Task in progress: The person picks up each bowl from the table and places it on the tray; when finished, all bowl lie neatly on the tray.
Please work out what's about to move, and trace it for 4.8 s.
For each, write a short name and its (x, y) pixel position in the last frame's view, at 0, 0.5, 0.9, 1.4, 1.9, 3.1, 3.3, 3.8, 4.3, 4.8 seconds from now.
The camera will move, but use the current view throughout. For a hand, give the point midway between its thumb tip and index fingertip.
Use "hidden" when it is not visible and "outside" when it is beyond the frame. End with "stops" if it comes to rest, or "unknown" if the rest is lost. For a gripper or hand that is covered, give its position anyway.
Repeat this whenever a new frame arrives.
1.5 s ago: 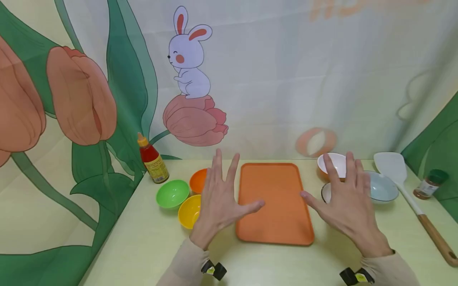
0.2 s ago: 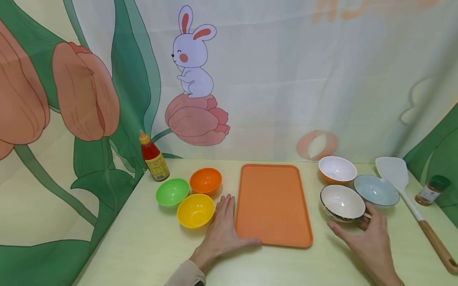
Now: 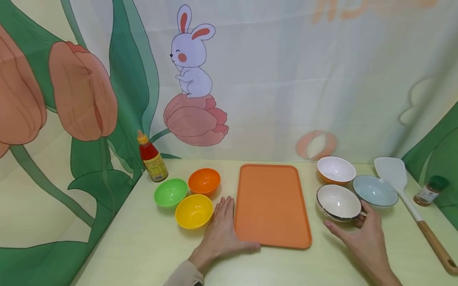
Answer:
cream bowl with dark rim: (339, 203) (332, 201) (330, 200) (317, 191) (292, 175) (255, 157) (253, 157) (250, 164) stops
right hand: (334, 206) (324, 198) (324, 197) (313, 189) (290, 174) (253, 156) (252, 157) (249, 162) (250, 161) (255, 154)

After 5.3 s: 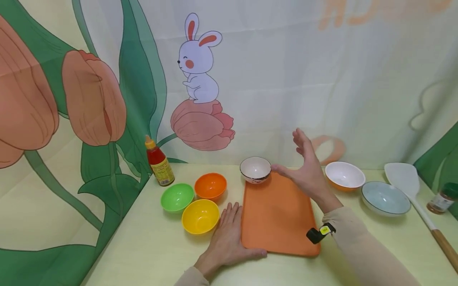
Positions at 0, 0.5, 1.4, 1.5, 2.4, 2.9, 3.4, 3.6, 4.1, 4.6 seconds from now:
light blue bowl: (385, 199) (385, 199) (385, 199) (385, 199) (386, 199) (386, 199) (387, 199) (389, 197) (384, 182) (358, 172)
right hand: (280, 147) (321, 149) (386, 175) (388, 178) (380, 194) (379, 194) (379, 195) (380, 193) (374, 179) (349, 170)

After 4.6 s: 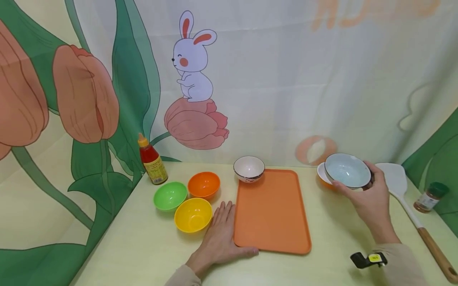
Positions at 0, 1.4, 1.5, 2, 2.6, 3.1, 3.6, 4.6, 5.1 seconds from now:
light blue bowl: (348, 172) (291, 164) (289, 165) (285, 171) stops
orange bowl with white interior: (323, 175) (323, 175) (323, 175) (323, 175) (323, 175) (323, 175) (323, 175) (323, 175) (334, 174)
right hand: (340, 170) (287, 162) (287, 163) (281, 168) (283, 169) (284, 169) (293, 158) (337, 164) (332, 173)

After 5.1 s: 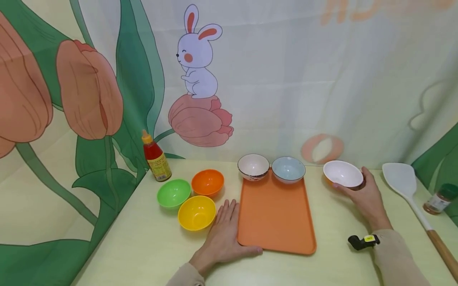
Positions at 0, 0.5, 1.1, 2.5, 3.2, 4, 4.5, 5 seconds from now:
orange bowl with white interior: (343, 175) (343, 176) (343, 173) (316, 172) (296, 195) (294, 198) stops
right hand: (338, 173) (336, 174) (337, 172) (314, 172) (295, 193) (293, 195) (300, 192) (311, 207)

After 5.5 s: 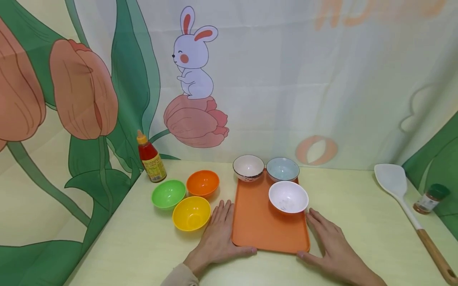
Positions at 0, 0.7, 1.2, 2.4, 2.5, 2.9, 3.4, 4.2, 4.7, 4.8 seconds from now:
yellow plastic bowl: (192, 214) (192, 214) (192, 214) (194, 215) (194, 215) (196, 215) (197, 214) (221, 194) (239, 190) (241, 191)
left hand: (244, 217) (247, 215) (240, 203) (193, 207) (193, 208) (196, 210) (197, 208) (219, 190) (234, 185) (237, 185)

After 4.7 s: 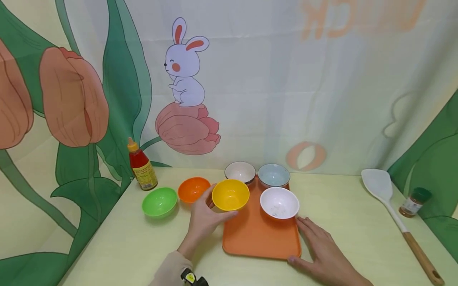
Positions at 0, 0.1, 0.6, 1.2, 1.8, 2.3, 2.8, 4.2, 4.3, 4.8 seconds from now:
yellow plastic bowl: (230, 195) (233, 197) (237, 201) stops
left hand: (226, 191) (229, 191) (233, 195) (234, 193) (225, 178) (198, 171) (168, 188) (162, 198) (161, 198) (165, 192)

